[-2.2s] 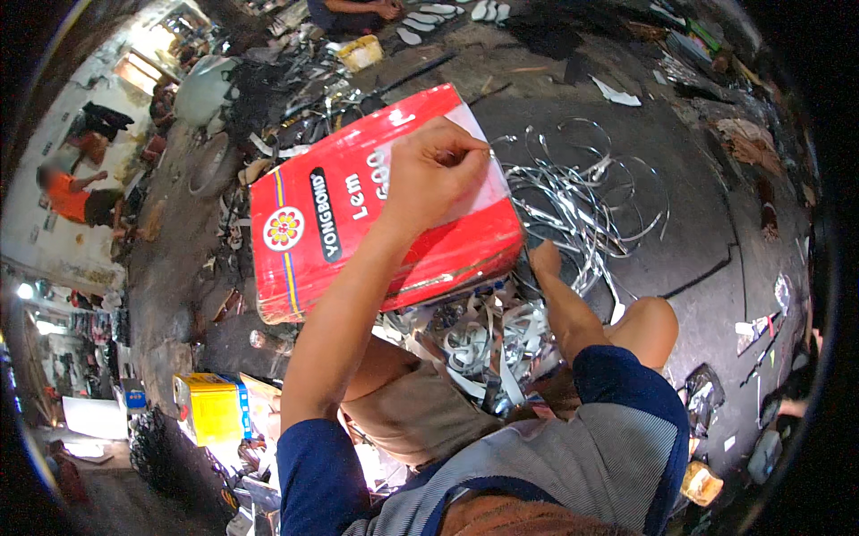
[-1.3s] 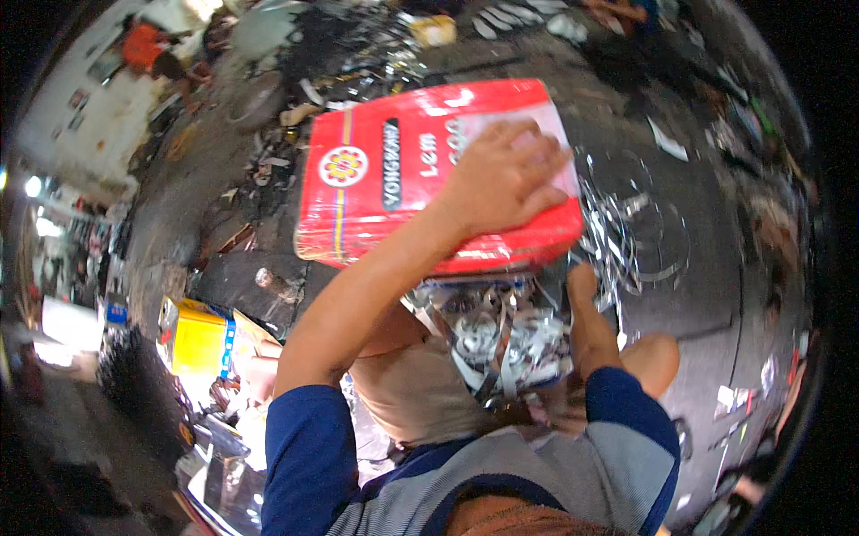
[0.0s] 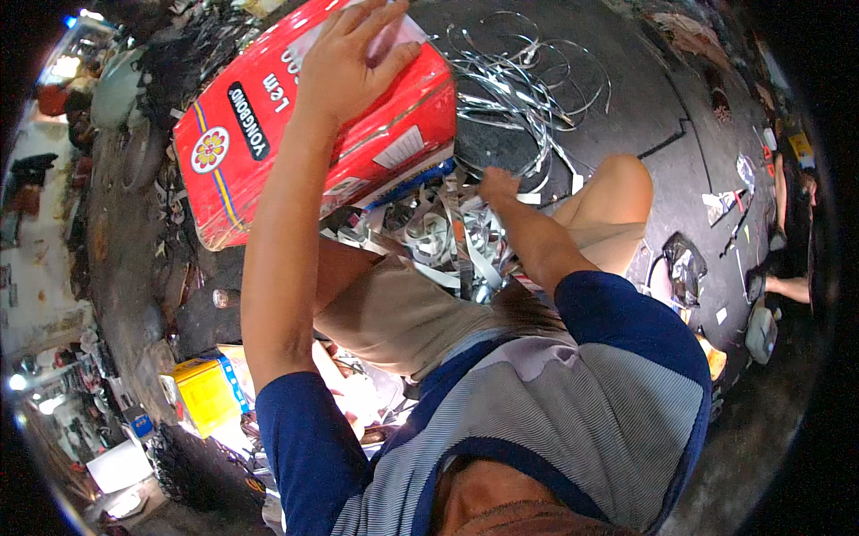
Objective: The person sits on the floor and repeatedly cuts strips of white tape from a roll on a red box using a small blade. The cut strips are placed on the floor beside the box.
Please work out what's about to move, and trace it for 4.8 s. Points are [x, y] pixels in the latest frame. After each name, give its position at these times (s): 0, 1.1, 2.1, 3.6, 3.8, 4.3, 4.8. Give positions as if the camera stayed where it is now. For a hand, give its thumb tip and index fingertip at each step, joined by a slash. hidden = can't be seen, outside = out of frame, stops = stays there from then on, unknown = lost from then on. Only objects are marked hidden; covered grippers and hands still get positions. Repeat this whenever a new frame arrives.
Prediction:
silver strip with white backing: hidden [459, 237] [339, 223] [210, 172] [218, 159] [221, 96] [272, 124]
left hand: [415, 45]/[399, 1] [489, 264]/[461, 140] [198, 298]/[199, 233] [144, 217]/[148, 217] [137, 244]/[142, 255] [158, 218]/[162, 228] [169, 177]/[153, 170]
right hand: [483, 183]/[488, 177] [444, 225]/[427, 214] [397, 257]/[384, 215] [284, 195]/[273, 164] [344, 58]/[352, 58] outside [366, 25]/[374, 20]

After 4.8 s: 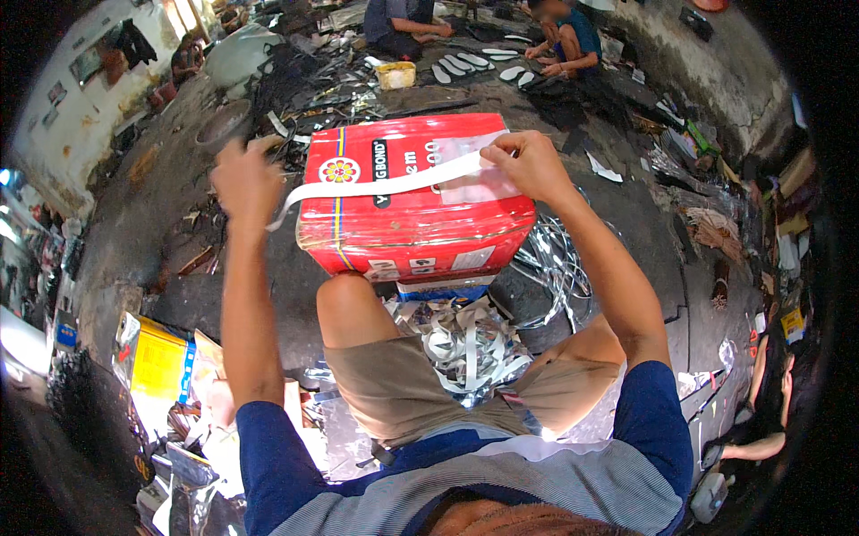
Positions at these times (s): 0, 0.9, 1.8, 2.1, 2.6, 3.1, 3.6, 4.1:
silver strip with white backing: [383, 186] [380, 180] [376, 177] [385, 178] [389, 177] [395, 182] [378, 195] [492, 227]
left hand: [272, 165]/[262, 149] [492, 178]/[487, 173] [484, 168]/[481, 164] [501, 166]/[499, 165] [508, 167]/[506, 166] [504, 171]/[503, 169] stops
right hand: [487, 156]/[491, 154] [508, 178]/[507, 171] [501, 160]/[508, 156] [508, 151]/[511, 171] [539, 147]/[517, 170] [510, 157]/[503, 167] [490, 214]/[486, 223] [491, 278]/[495, 283]

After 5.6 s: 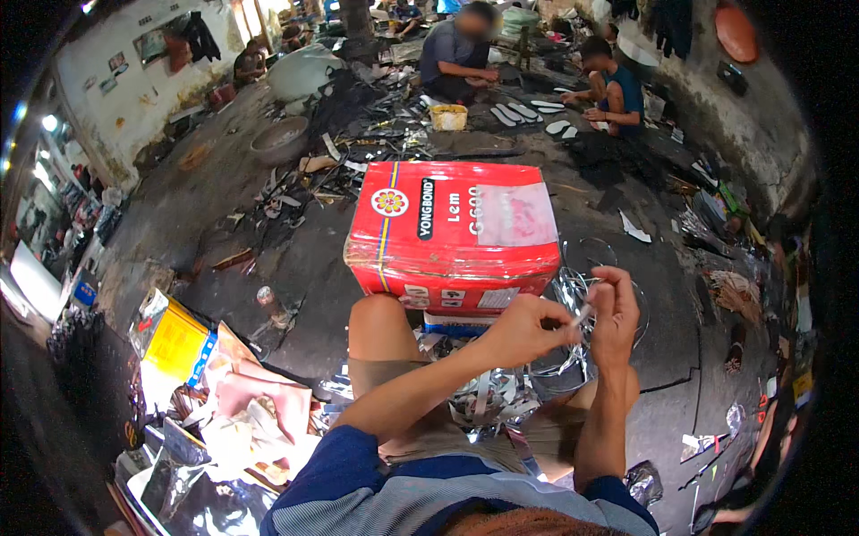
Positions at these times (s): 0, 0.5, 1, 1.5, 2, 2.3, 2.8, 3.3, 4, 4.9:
silver strip with white backing: [581, 316] [444, 286] [491, 340] [497, 322] [464, 294] [485, 299] [485, 316] [494, 317] [518, 316] [467, 368]
left hand: [573, 330]/[568, 325] [370, 197]/[373, 209] [464, 257]/[469, 248] [483, 279]/[487, 264] [408, 220]/[422, 230] [411, 249]/[418, 249] [402, 285]/[401, 273] [425, 300]/[422, 289] [437, 302]/[434, 294] [490, 369]/[491, 351]
right hand: [593, 286]/[582, 273] [520, 362]/[514, 350] [544, 332]/[537, 336] [528, 328]/[525, 342] [522, 354]/[517, 355] [559, 330]/[553, 325] [557, 331]/[554, 315] [567, 331]/[565, 326] [603, 319]/[598, 314] [467, 392]/[465, 379]

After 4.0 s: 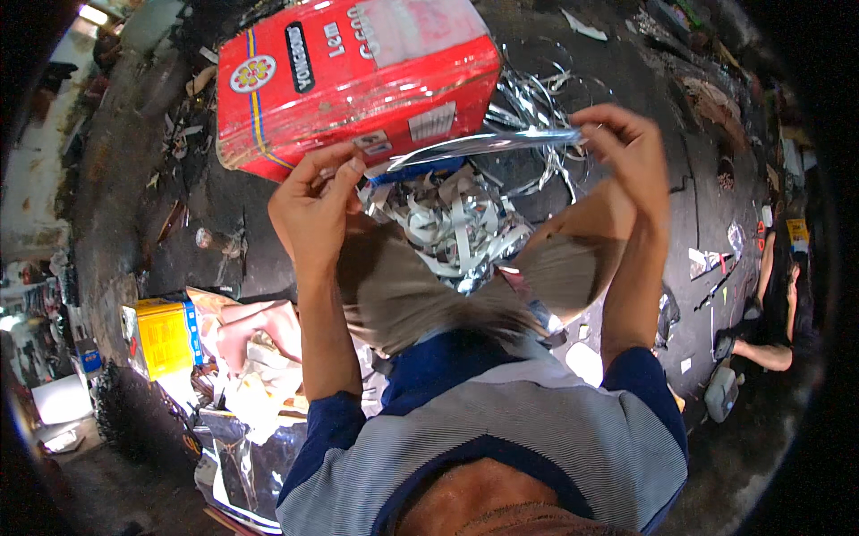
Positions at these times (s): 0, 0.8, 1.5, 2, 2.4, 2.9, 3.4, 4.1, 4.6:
silver strip with white backing: [470, 145] [433, 220] [323, 62] [286, 80] [292, 76] [307, 62] [302, 64] [308, 65] [318, 74]
left hand: [356, 162]/[350, 153] [458, 216]/[454, 193] [199, 110]/[186, 98] [387, 44]/[388, 28] [428, 23]/[421, 17] [442, 29]/[437, 19] [442, 28]/[437, 23] [436, 23]/[433, 22] [465, 18]/[455, 21]
right hand: [586, 130]/[578, 124] [444, 246]/[438, 230] [472, 30]/[466, 27] [416, 39]/[419, 28] [448, 21]/[446, 13] [459, 21]/[458, 13] [463, 22]/[462, 17] [457, 16]/[472, 12] [478, 7]/[487, 25]

